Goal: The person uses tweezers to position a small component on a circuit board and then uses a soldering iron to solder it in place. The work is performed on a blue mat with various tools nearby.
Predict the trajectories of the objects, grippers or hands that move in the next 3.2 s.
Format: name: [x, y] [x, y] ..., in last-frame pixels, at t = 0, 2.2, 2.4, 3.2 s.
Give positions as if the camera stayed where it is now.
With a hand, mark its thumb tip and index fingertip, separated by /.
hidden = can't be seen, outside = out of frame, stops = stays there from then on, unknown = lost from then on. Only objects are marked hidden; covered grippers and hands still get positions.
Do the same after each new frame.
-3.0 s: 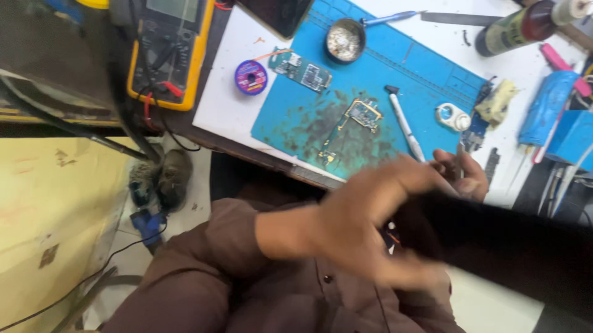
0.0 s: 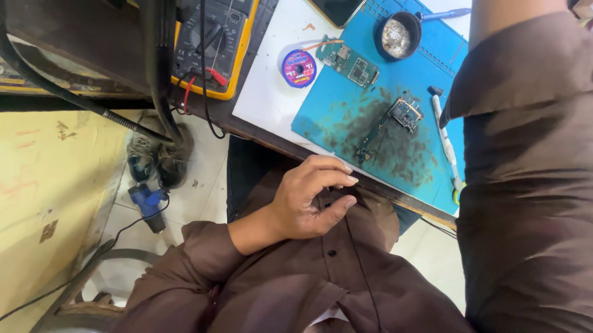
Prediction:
left hand: [352, 200]/[348, 178] [357, 203]/[355, 184] [359, 208]/[358, 189] [363, 210]/[362, 191]

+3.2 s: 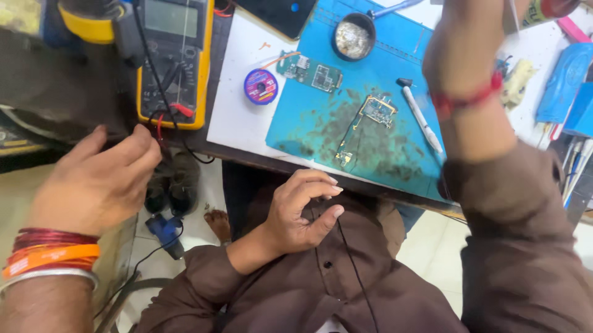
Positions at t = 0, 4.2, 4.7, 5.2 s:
left hand: [340, 207]/[334, 189] [369, 146]/[369, 135] [370, 145]/[369, 135] [374, 145]/[374, 131]

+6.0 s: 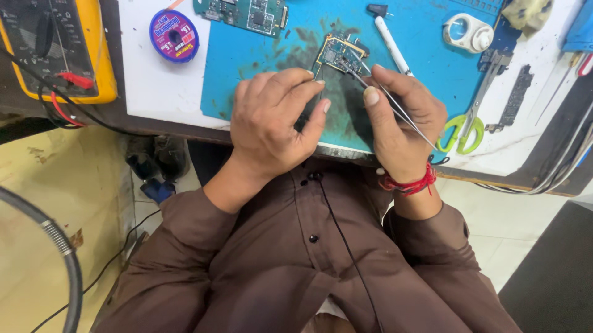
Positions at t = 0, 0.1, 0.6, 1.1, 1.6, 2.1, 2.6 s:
metal tweezers: [394, 104] [388, 102] [382, 103] [402, 96] [402, 101] [409, 97] [393, 92]
right hand: [371, 91]/[377, 73] [366, 91]/[373, 75] [360, 86]/[367, 75] [376, 84]/[389, 68] [374, 84]/[382, 74] [376, 82]/[385, 68] [366, 80]/[373, 67]

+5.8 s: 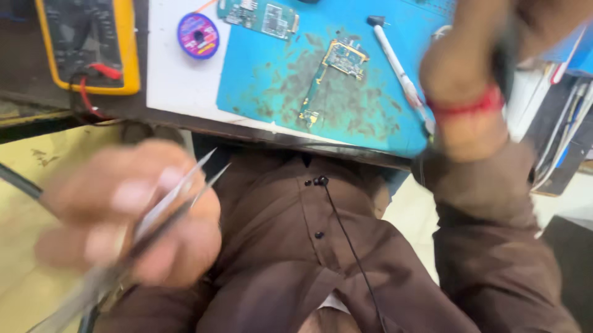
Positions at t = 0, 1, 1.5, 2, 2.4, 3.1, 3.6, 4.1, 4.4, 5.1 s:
metal tweezers: [139, 242] [324, 28] stops
grey soldering iron: [505, 60] [405, 134] [403, 131] stops
left hand: [214, 184]/[178, 157] [348, 44]/[343, 33] [348, 44]/[343, 37] [349, 44]/[345, 44] [345, 39]/[342, 39] stops
right hand: [498, 4]/outside [382, 111]/[394, 107] [380, 109]/[392, 106] stops

